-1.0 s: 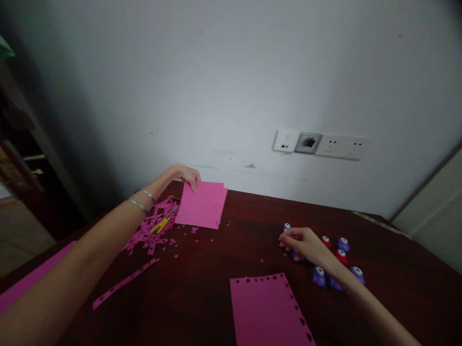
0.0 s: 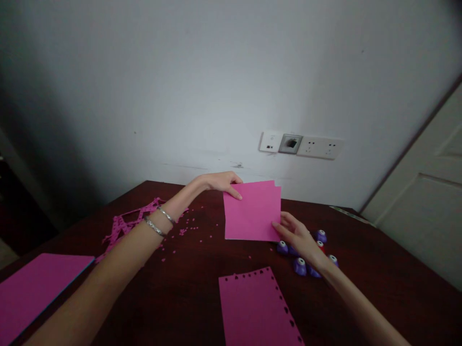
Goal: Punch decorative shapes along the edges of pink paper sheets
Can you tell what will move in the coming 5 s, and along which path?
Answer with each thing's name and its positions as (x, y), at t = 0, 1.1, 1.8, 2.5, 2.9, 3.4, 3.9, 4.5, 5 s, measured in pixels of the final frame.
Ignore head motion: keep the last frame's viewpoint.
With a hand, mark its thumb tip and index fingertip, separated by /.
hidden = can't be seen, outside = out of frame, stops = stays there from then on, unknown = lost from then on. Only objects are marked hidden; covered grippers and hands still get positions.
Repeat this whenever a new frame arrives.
stack of plain pink paper squares: (253, 211) (251, 219) (286, 207) (289, 205) (269, 266) (264, 275) (268, 246) (259, 233) (241, 238)
pink sheet with punched edges: (258, 310) (258, 310) (256, 309) (256, 320) (254, 326) stops
right hand: (274, 222)/(271, 216) (262, 222)/(260, 215) (293, 216)/(295, 213) (294, 218)/(300, 214) (273, 274)/(268, 260) (274, 279)/(268, 265) (275, 252)/(275, 239) (269, 238)/(271, 233) (252, 235)/(251, 233)

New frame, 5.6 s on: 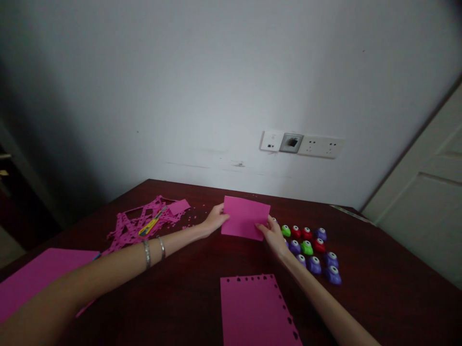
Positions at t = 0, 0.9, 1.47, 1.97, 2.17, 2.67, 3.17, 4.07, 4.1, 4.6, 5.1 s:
stack of plain pink paper squares: (245, 218) (240, 238) stops
pink sheet with punched edges: (257, 313) (257, 313) (257, 313) (261, 320) (261, 322) (247, 285) (240, 245) stops
bunch of colorful craft punches: (307, 248) (307, 248) (307, 248) (307, 248) (307, 248) (307, 248) (307, 248) (310, 236) (309, 235) (289, 213) (264, 196)
left hand: (229, 218)/(235, 208) (223, 230)/(226, 230) (234, 260)/(229, 250) unknown
right hand: (256, 223)/(257, 214) (258, 238)/(256, 221) (266, 267)/(258, 261) (275, 284)/(266, 279) (278, 285)/(270, 283) (269, 258)/(268, 257) (258, 226)/(256, 221) (309, 253)/(319, 221) (308, 252)/(317, 220) (284, 229)/(289, 204) (259, 212)/(265, 191)

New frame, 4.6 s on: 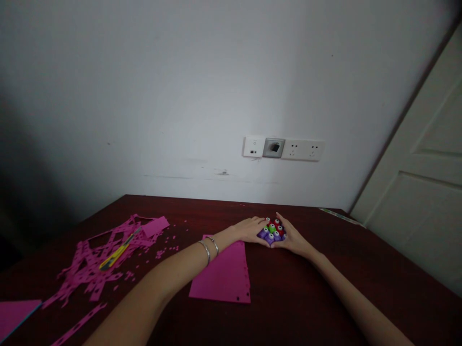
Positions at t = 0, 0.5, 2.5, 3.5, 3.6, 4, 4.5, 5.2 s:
pink sheet with punched edges: (223, 273) (223, 273) (223, 273) (223, 273) (223, 273) (223, 267) (227, 264) (214, 278)
bunch of colorful craft punches: (272, 231) (246, 213) (229, 218) stops
yellow utility knife: (117, 254) (117, 254) (115, 257) (224, 208) (230, 211) (252, 227) (258, 235) (271, 236)
left hand: (270, 247)/(271, 221) (244, 226)/(245, 209) (123, 252)/(126, 245) (230, 222)/(230, 221) (236, 222)/(232, 222) (209, 245)/(204, 242) (205, 246)/(204, 244) (226, 232)/(229, 234)
right hand: (272, 243)/(277, 213) (246, 225)/(251, 200) (237, 235)/(236, 214) (216, 229)/(216, 218) (225, 226)/(225, 227) (247, 233)/(245, 233) (253, 236)/(249, 238) (250, 246)/(245, 247)

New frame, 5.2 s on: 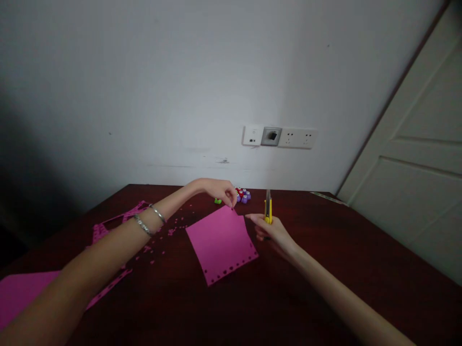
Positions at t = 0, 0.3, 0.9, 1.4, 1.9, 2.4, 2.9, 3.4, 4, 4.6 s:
pink sheet with punched edges: (222, 242) (234, 266) (246, 288) (242, 299) stops
yellow utility knife: (269, 209) (262, 235) (275, 251) (289, 268) (281, 273) (271, 271) (268, 271) (266, 270) (265, 273) (267, 278)
left hand: (231, 207)/(233, 209) (245, 222)/(252, 224) (240, 313)/(255, 279) (243, 326)/(251, 283) (248, 316)/(256, 271) (251, 323)/(259, 269) (250, 324)/(258, 269) (249, 326)/(257, 269) (250, 319)/(257, 272) (249, 323)/(264, 270)
right hand: (252, 216)/(247, 219) (247, 245)/(254, 253) (266, 262)/(268, 265) (292, 277)/(286, 270) (283, 278)/(276, 266) (278, 285)/(269, 271) (275, 282)/(266, 271) (275, 287)/(267, 275) (276, 295)/(268, 274) (282, 307)/(269, 281)

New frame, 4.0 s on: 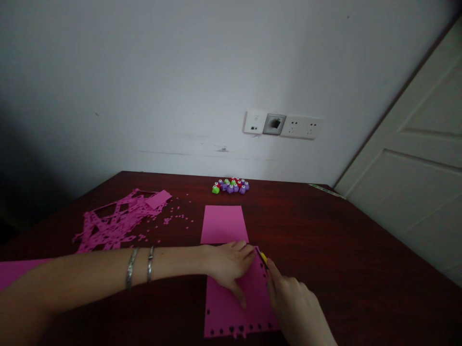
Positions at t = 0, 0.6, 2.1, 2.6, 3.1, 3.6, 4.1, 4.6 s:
stack of plain pink paper squares: (224, 224) (224, 224) (224, 224) (224, 224) (224, 224) (225, 214) stops
pink sheet with punched edges: (241, 287) (241, 287) (241, 287) (241, 287) (242, 279) (239, 256) stops
yellow utility knife: (264, 259) (266, 265) hidden hidden (275, 286) (270, 267) (270, 266) (272, 275)
left hand: (250, 304)/(257, 259) (249, 307)/(263, 257) (248, 302)/(262, 257) (250, 306)/(259, 254) (251, 290)/(258, 245) (248, 268)/(255, 240) (254, 276)/(261, 242) (255, 276)/(261, 242)
right hand: (275, 280)/(267, 261) (281, 292)/(267, 267) unknown

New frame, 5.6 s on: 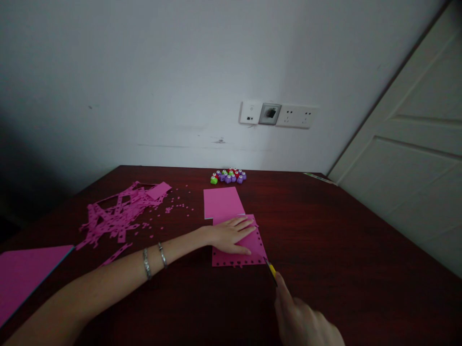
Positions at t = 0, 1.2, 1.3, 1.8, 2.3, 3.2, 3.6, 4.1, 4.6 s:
pink sheet with punched edges: (238, 240) (248, 261) (244, 256) stops
yellow utility knife: (272, 270) (285, 257) (280, 254) (267, 237) (262, 233) (260, 234) (262, 240) (267, 251) (271, 264)
right hand: (283, 301)/(273, 278) (290, 267)/(281, 251) (286, 261)/(276, 246) (272, 246)/(264, 235) (269, 245)/(262, 233) (267, 250)/(261, 236) (270, 258)/(261, 242) (279, 277)/(266, 256) (284, 298)/(270, 272)

